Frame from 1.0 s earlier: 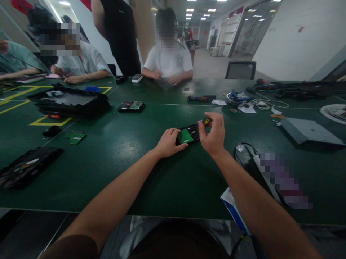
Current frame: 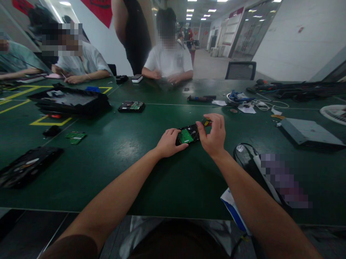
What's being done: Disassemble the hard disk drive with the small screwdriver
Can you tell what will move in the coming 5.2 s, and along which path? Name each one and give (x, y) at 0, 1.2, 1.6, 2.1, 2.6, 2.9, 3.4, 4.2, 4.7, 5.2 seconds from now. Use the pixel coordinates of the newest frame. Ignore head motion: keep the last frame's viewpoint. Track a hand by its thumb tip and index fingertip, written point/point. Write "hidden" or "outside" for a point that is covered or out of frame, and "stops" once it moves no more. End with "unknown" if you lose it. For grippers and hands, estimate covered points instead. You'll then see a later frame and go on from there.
right hand: (199, 124)/(203, 115) (200, 124)/(205, 111) (204, 119)/(207, 112) (204, 120)/(205, 113) (207, 116)/(204, 114) (207, 116)/(203, 116) (212, 114)/(201, 117) (208, 115)/(200, 119) (211, 114)/(202, 119) (212, 114)/(200, 120)

